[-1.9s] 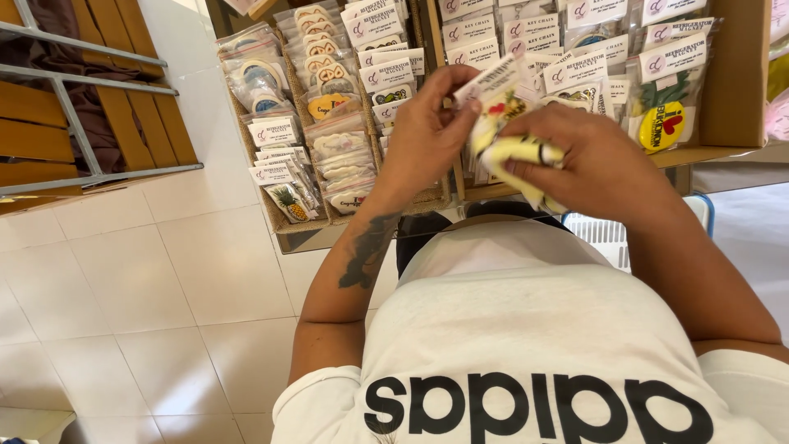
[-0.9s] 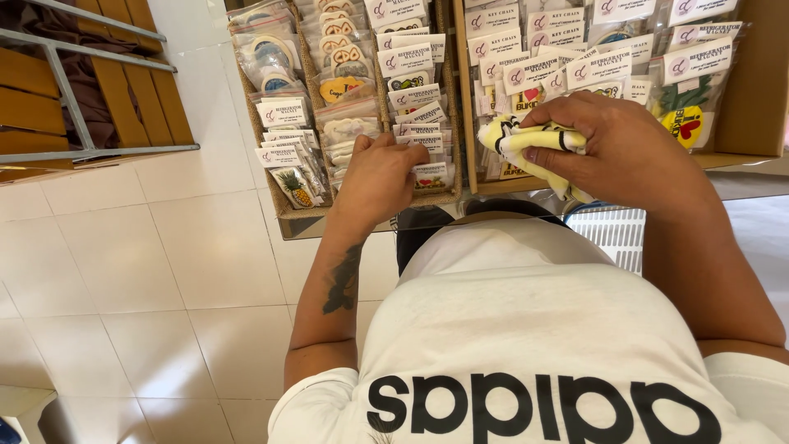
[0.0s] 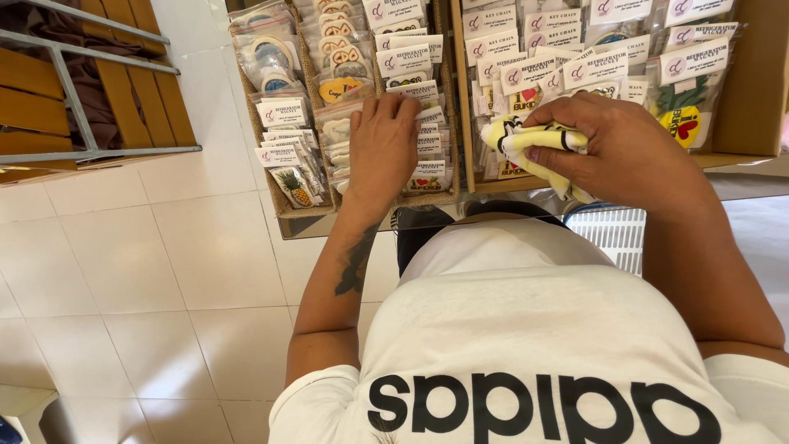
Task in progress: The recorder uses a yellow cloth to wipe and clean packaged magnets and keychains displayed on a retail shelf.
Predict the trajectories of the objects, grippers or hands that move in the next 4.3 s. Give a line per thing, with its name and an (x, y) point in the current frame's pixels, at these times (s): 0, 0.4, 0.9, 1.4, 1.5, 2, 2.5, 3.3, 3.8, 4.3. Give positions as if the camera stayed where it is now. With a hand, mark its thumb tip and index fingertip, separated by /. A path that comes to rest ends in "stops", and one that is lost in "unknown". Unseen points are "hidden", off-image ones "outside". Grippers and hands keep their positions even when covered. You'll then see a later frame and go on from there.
yellow cloth: (535, 148) (544, 142) (621, 108) (638, 111) (641, 112) (654, 99) (612, 92) (546, 165) (541, 180) (526, 172)
jeepney magnet in clear bag: hidden hidden (571, 124) (571, 124) (571, 124) (577, 121) (506, 75) (464, 76) (476, 120) (446, 113)
left hand: (415, 122)/(415, 109) (416, 129)/(420, 120) (425, 120)/(445, 96) (545, 113)/(550, 75) (536, 111)/(548, 75) (560, 114)/(562, 110) (474, 77)/(471, 36) (455, 100)/(453, 75) (447, 147)/(447, 124) (432, 133)/(430, 108)
right hand: (536, 158)/(532, 124) (545, 154)/(543, 117) (620, 109)/(629, 66) (634, 113)/(646, 74) (642, 112)/(651, 73) (647, 93)/(659, 55) (609, 92)/(620, 54) (555, 154)/(512, 128) (549, 174)/(508, 147) (532, 166)/(492, 132)

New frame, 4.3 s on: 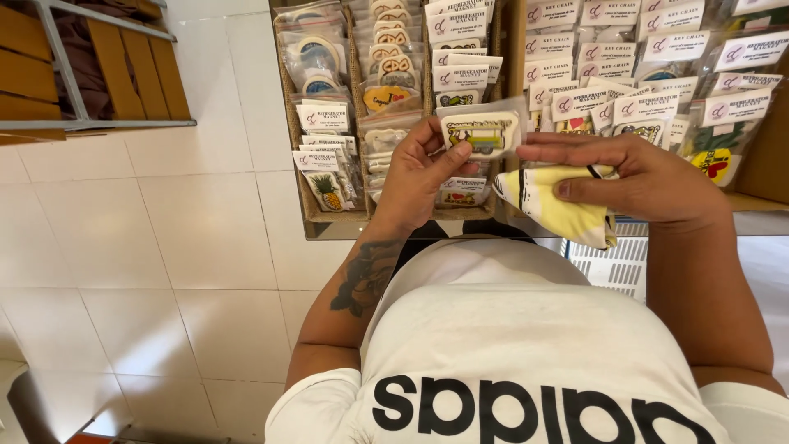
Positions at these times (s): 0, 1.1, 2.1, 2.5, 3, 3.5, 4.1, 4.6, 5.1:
yellow cloth: (557, 202) (587, 70) (537, 60) (575, 56) (600, 155) (584, 156) (575, 154) (582, 152) (580, 134)
jeepney magnet in clear bag: (481, 133) (519, 11) (468, 35) (464, 35) hidden hidden hidden hidden hidden
left hand: (464, 152)/(463, 125) (456, 75)/(458, 49) (452, 85)/(461, 54) (452, 88)/(460, 39) (440, 43)/(470, 37) (446, 38)/(447, 42) (417, 55)/(429, 41) (415, 53)/(457, 14) (417, 47)/outside
right hand: (564, 197)/(527, 158) (603, 64)/(570, 32) (550, 38)/(510, 39) (586, 45)/(541, 22) (608, 144)/(581, 116) (589, 150)/(563, 123) (582, 144)/(557, 119) (588, 142)/(563, 115) (586, 123)/(564, 93)

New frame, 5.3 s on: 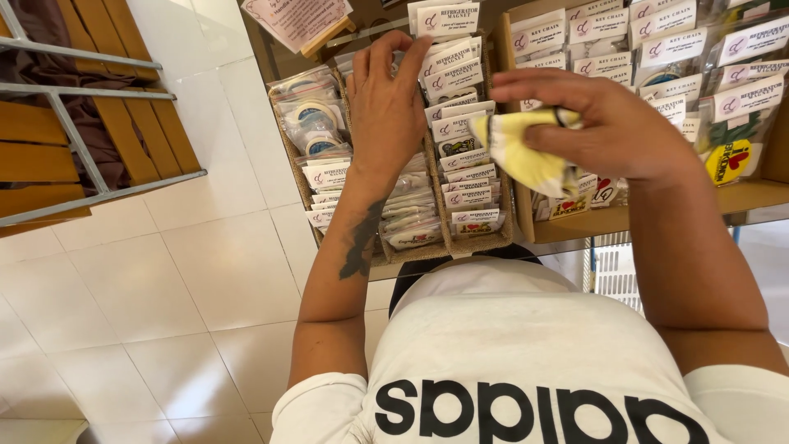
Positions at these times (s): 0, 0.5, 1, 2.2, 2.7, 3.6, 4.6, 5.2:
yellow cloth: (528, 148) (488, 137) (477, 127) (523, 164) (720, 90) (700, 129) (623, 124) (584, 148)
jeepney magnet with white header card: (647, 130) (647, 130) (647, 130) (647, 130) (647, 130) (624, 133) (572, 103) (509, 122)
left hand: (407, 87)/(426, 41) (402, 77)/(410, 35) (405, 87)/(412, 52) (399, 128)/(394, 62) (471, 159)/(478, 119) (601, 121)/(596, 87) (566, 107)/(555, 80) (490, 117)/(496, 108)
right hand: (532, 139)/(496, 94) (500, 132)/(473, 79) (486, 123)/(458, 72) (531, 157)/(500, 114) (768, 72)/(770, 29) (733, 130)/(688, 105) (647, 120)/(631, 85) (597, 141)/(601, 104)

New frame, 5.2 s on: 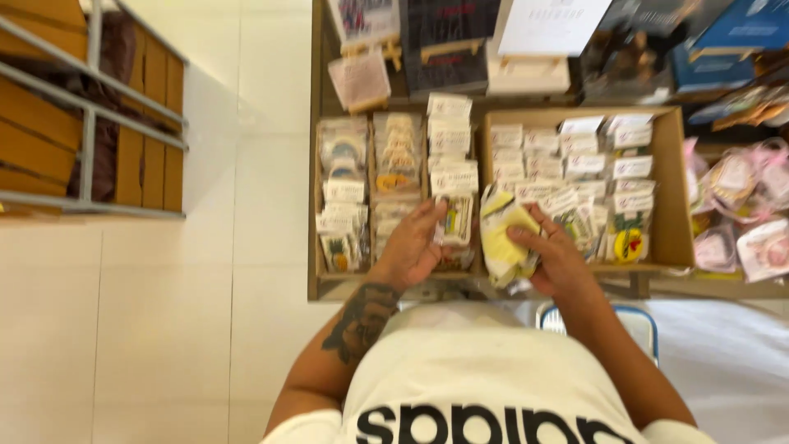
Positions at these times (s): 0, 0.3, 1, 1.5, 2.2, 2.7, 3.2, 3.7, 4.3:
yellow cloth: (505, 238) (508, 241) (460, 241) (498, 206) (526, 207) (500, 195) (503, 178) (488, 185) (486, 186)
jeepney magnet with white header card: (454, 207) (453, 212) (459, 204) (448, 217) (433, 181) (470, 178) (475, 156) (451, 163) (444, 174)
left hand: (441, 203)/(446, 198) (432, 198)/(448, 200) (433, 211)/(449, 213) (423, 205)/(445, 205) (429, 201)/(428, 179) (440, 195)/(448, 161) (435, 185)/(439, 168) (438, 205)/(444, 188) (438, 204)/(444, 187)
right hand: (513, 233)/(516, 211) (511, 235)/(516, 212) (461, 251)/(456, 227) (496, 216)/(498, 198) (513, 210)/(512, 189) (485, 185)/(488, 176) (483, 160)/(501, 162) (466, 166)/(477, 159) (474, 166)/(462, 155)

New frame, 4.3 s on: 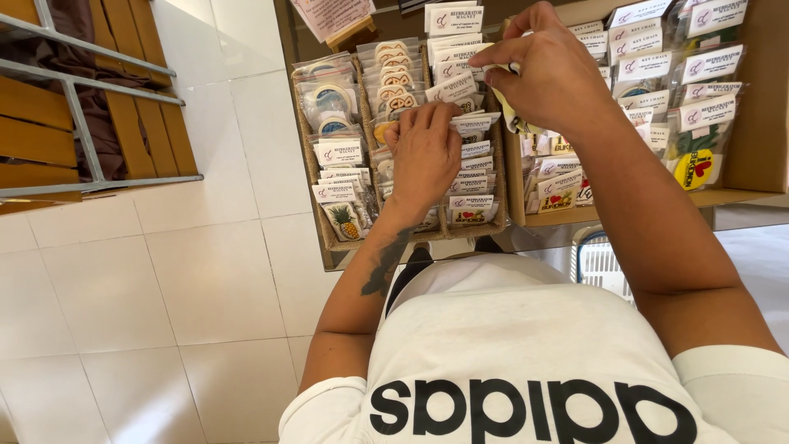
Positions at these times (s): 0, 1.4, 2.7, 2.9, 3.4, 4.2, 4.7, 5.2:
yellow cloth: (510, 104) (719, 95) (659, 141) (643, 161) (634, 167) (560, 157) (561, 155) (524, 125)
jeepney magnet with white header card: (455, 94) (460, 111) (460, 111) (460, 111) hidden hidden hidden hidden
jeepney magnet with white header card: (628, 147) (628, 147) (587, 101) (593, 111) (557, 73) (509, 92) (466, 121) (480, 120)
packaged I love Burgos magnet: hidden hidden (602, 116) (607, 127) (592, 128) (622, 121) stops
left hand: (450, 133)/(456, 111) (555, 138)/(569, 106) (553, 86)/(549, 70) (562, 92)/(556, 75) (514, 61)/(509, 42) (491, 112)/(472, 53) (454, 137)/(444, 83) (473, 128)/(467, 91)
right hand: (493, 78)/(476, 64) (766, 86)/(734, 70) (664, 120)/(654, 96) (626, 128)/(627, 129) (622, 131)/(631, 135) (564, 161)/(553, 136) (571, 167)/(531, 159) (496, 134)/(511, 114)

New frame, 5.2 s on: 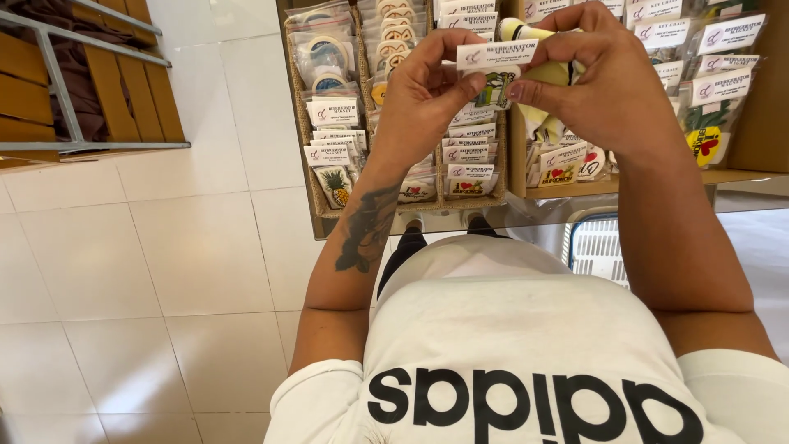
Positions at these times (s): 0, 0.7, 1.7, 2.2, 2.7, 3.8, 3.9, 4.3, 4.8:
yellow cloth: (538, 86) (547, 74) (549, 69) (522, 77) (512, 95) (592, 64) (611, 67) (678, 91) (691, 101)
jeepney magnet with white header card: (493, 76) (508, 58) (512, 49) (484, 66) (470, 91) (478, 66) (478, 66) (478, 66) hidden
left hand: (483, 88)/(480, 44) (432, 112)/(448, 79) (465, 102)/(466, 84) (458, 125)/(455, 110) (452, 109)/(449, 105) (447, 99)/(448, 62) (449, 90)/(458, 55) (447, 83)/(465, 42) (581, 91)/(598, 46)
right hand: (507, 96)/(525, 75) (525, 65)/(549, 59) (524, 57)/(542, 45) (502, 66)/(528, 61) (485, 93)/(499, 90) (585, 53)/outside (605, 59)/(622, 7) (683, 74)/(693, 49) (727, 84)/(725, 71)

